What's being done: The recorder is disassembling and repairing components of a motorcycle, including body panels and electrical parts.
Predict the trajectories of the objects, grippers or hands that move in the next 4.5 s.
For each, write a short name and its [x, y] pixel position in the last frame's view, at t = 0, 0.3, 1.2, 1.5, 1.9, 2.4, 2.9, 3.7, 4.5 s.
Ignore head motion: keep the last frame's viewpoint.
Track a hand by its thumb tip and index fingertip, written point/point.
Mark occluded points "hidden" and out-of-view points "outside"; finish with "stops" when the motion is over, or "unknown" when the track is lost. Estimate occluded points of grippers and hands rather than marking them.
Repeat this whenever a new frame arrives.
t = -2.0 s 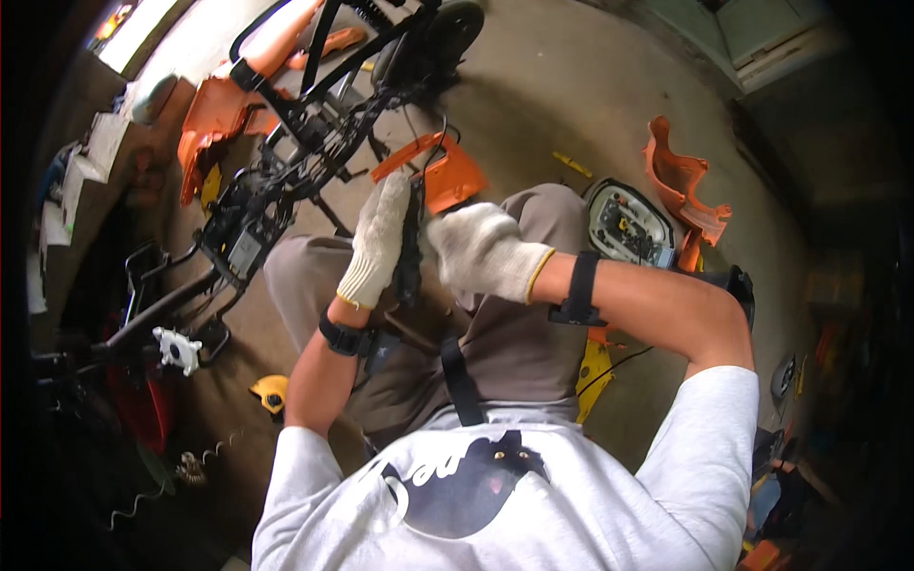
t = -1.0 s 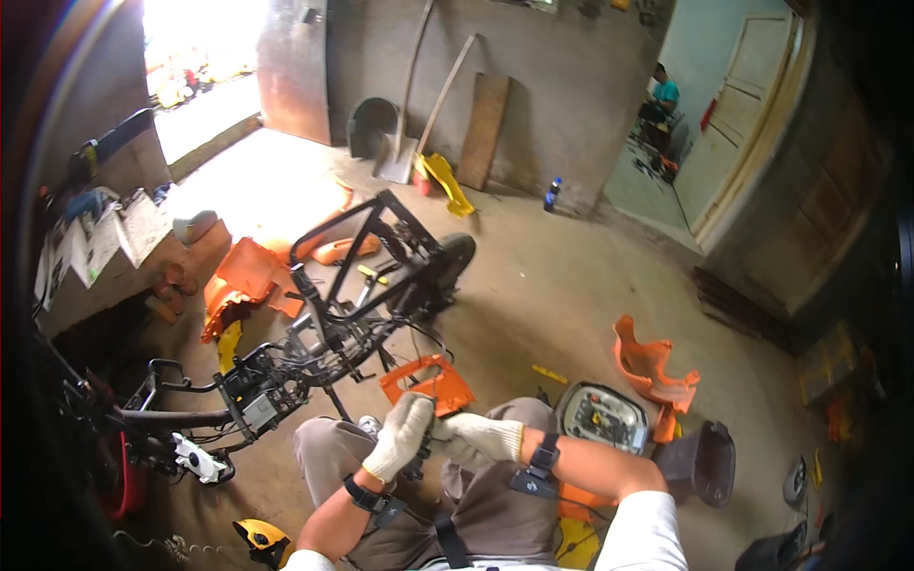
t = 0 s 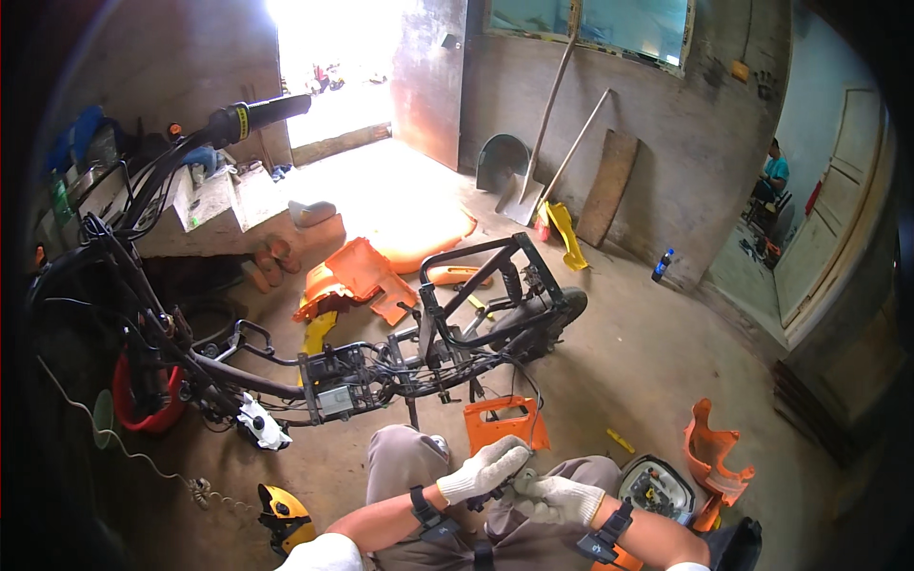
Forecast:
slim black tail light housing: [500, 485] [500, 487] [498, 459] [492, 464] [482, 477] [435, 452] [488, 459] [514, 475] [584, 480]
small metal socket wrench: hidden hidden [508, 465] [531, 474] [547, 478] hidden hidden hidden hidden
left hand: [520, 451]/[526, 452] [524, 455]/[529, 455] [497, 421]/[508, 428] [493, 416]/[514, 432] [487, 430]/[514, 453] [425, 416]/[452, 423] [483, 461]/[486, 446] [514, 479]/[496, 452] [264, 425]/[237, 414]
right hand: [521, 482]/[509, 493] [516, 485]/[510, 494] [512, 470]/[515, 474] [541, 479]/[532, 480] [555, 491]/[542, 487] [606, 552]/[600, 546] [610, 536]/[600, 532] [512, 499]/[516, 494] [582, 500]/[594, 497]

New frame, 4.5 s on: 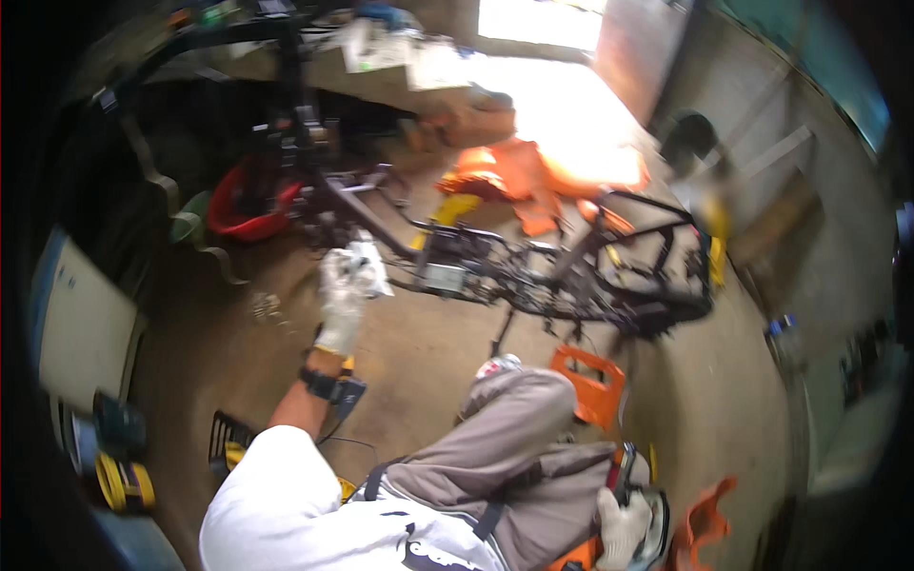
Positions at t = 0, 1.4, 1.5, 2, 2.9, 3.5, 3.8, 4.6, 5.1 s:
slim black tail light housing: [621, 478] [595, 440] [593, 441] [599, 443] [596, 415] [604, 428] [604, 450] [606, 441] [591, 390]
small metal socket wrench: hidden [599, 492] [600, 493] [617, 446] hidden hidden [597, 475] [600, 465] hidden
left hand: [367, 271]/[343, 250] [604, 421]/[603, 454] [598, 415]/[599, 449] [597, 425]/[605, 441] [589, 442]/[599, 417] [597, 452]/[621, 419] [586, 472]/[620, 434] [592, 466]/[616, 423] [589, 426]/[591, 409]
right hand: [607, 495]/[616, 499] [598, 507]/[609, 487] [597, 504]/[610, 484] [624, 461]/[625, 458] [605, 445]/[599, 451] [603, 472]/[597, 475] [605, 473]/[601, 483] [599, 474]/[602, 475] [604, 483]/[597, 481]

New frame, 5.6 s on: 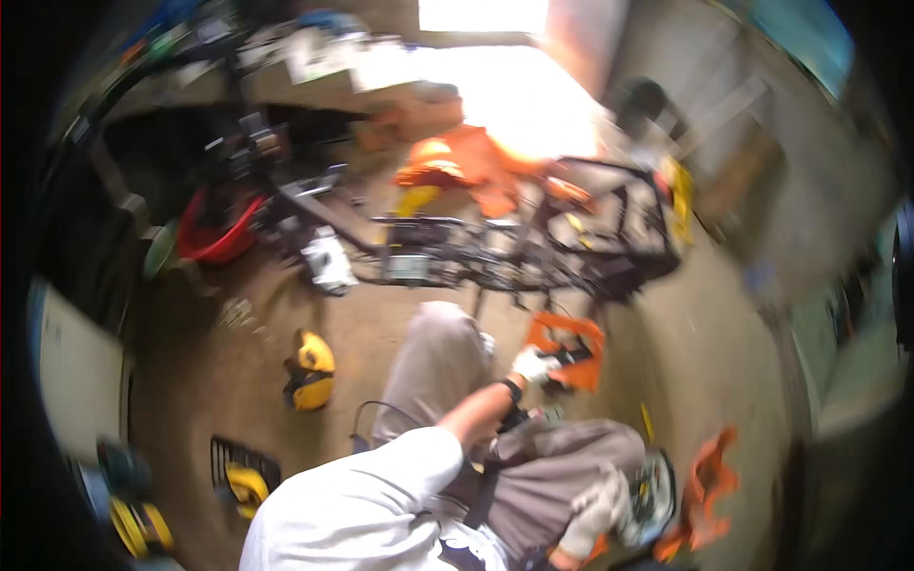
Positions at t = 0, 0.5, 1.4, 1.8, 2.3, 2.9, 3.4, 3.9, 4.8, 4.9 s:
slim black tail light housing: [567, 354] [524, 346] stops
black rectangular headlight with cable: hidden [209, 174] [181, 152] [128, 252] [134, 269] [177, 335] [278, 348] [273, 287] [244, 312] [242, 317]
small metal socket wrench: hidden hidden hidden hidden hidden hidden hidden [377, 355] [315, 323] [294, 326]
left hand: [557, 365]/[545, 364] [262, 274]/[263, 257] [181, 169]/[194, 156] [129, 242]/[144, 227] [117, 272]/[147, 227] [152, 308]/[194, 299] [243, 295]/[296, 282] [249, 266]/[296, 243] [284, 347]/[242, 310] [285, 356]/[242, 315]
right hand: [615, 479]/[601, 472] [560, 382]/[564, 370] [542, 372]/[542, 368] [551, 377]/[548, 375] [574, 394]/[568, 393] [610, 453]/[602, 449] [496, 431]/[482, 419] [393, 335]/[389, 320] [328, 334]/[323, 329] [311, 332]/[310, 332]

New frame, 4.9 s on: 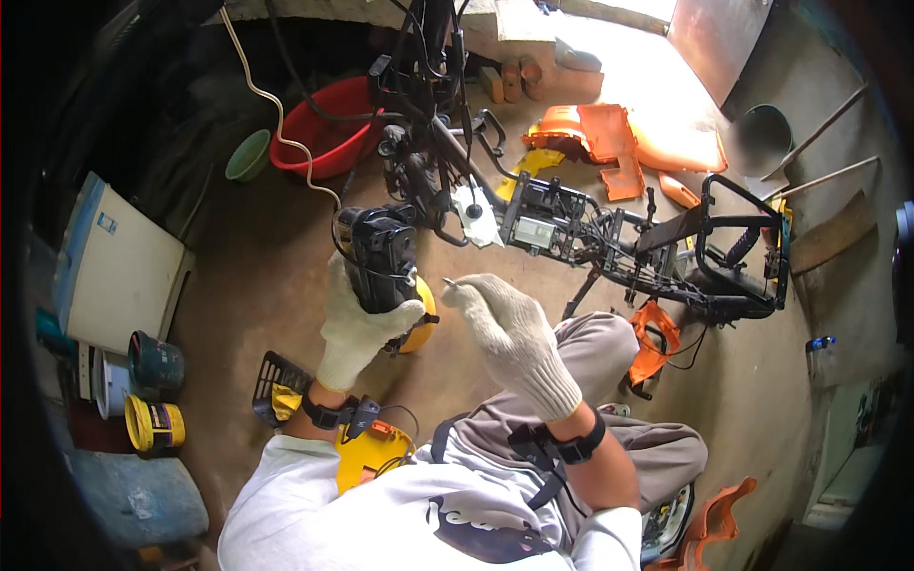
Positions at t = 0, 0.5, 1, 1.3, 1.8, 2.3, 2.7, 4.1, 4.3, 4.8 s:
black rectangular headlight with cable: [380, 258] [378, 260] [371, 258] [372, 261] [384, 262] [386, 260] [388, 253] [308, 301] [245, 246] [366, 48]
small metal socket wrench: [450, 284] [426, 290] [418, 284] [415, 289] [420, 291] [422, 290] [418, 280] hidden hidden hidden
left hand: [417, 308]/[369, 252] [413, 306]/[355, 245] [405, 306]/[352, 246] [397, 312]/[350, 248] [403, 313]/[364, 249] [403, 310]/[362, 241] [412, 304]/[379, 249] [279, 291]/[338, 270] [212, 234]/[268, 214] [355, 31]/[369, 43]
right hand: [474, 297]/[464, 293] [449, 292]/[436, 307] [438, 299]/[432, 322] [432, 309]/[436, 306] [436, 317]/[440, 309] [429, 309]/[436, 304] [437, 303]/[440, 294] [700, 455]/[692, 455] [709, 435]/[701, 436] [707, 438]/[699, 439]

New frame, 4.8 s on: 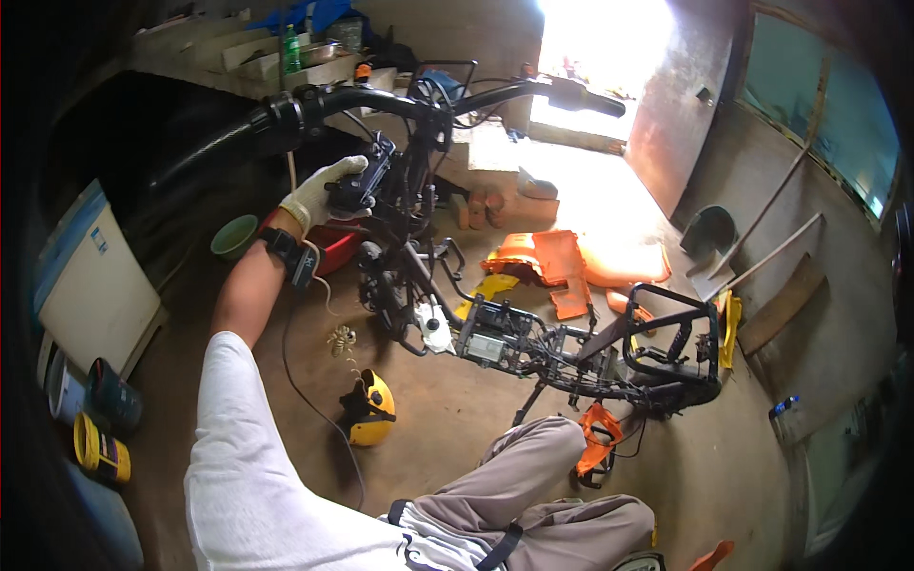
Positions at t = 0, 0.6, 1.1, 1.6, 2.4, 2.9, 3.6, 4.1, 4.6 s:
black rectangular headlight with cable: [364, 177] [372, 200] hidden hidden hidden hidden hidden hidden hidden
left hand: [359, 161]/[367, 173] [373, 195]/[378, 179] [298, 217]/[312, 224] [459, 432]/[451, 437] [729, 385]/[710, 384] [788, 375]/[777, 379] [836, 398]/[830, 396] [859, 388]/[852, 388] [868, 413]/[864, 419]
right hand: [663, 511]/[656, 514] [642, 526]/[634, 529] outside outside outside [746, 570]/outside [787, 556]/[780, 562] unknown

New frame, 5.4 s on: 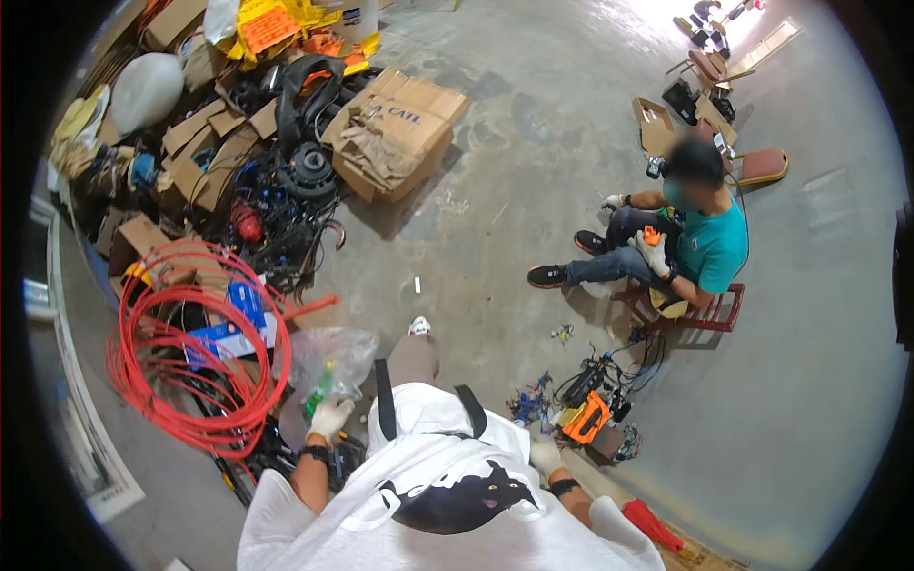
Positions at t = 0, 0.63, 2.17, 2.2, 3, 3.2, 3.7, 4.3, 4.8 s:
red-handled pliers: hidden hidden [667, 188] [667, 188] hidden hidden hidden [656, 57] [624, 23]
left hand: [350, 403]/[346, 400] [348, 228]/[346, 226] [565, 43]/[560, 46] [573, 45]/[569, 49] [637, 101]/[638, 107] [633, 100]/[636, 107] [624, 99]/[626, 105] [652, 51]/[658, 60] [612, 19]/[611, 25]
right hand: [522, 442]/[525, 441] [532, 298]/[531, 302] [630, 147]/[622, 150] [631, 150]/[623, 153] [618, 232]/[617, 238] [623, 227]/[622, 232] [684, 172]/[682, 174] [683, 57]/[682, 62] outside/[650, 5]

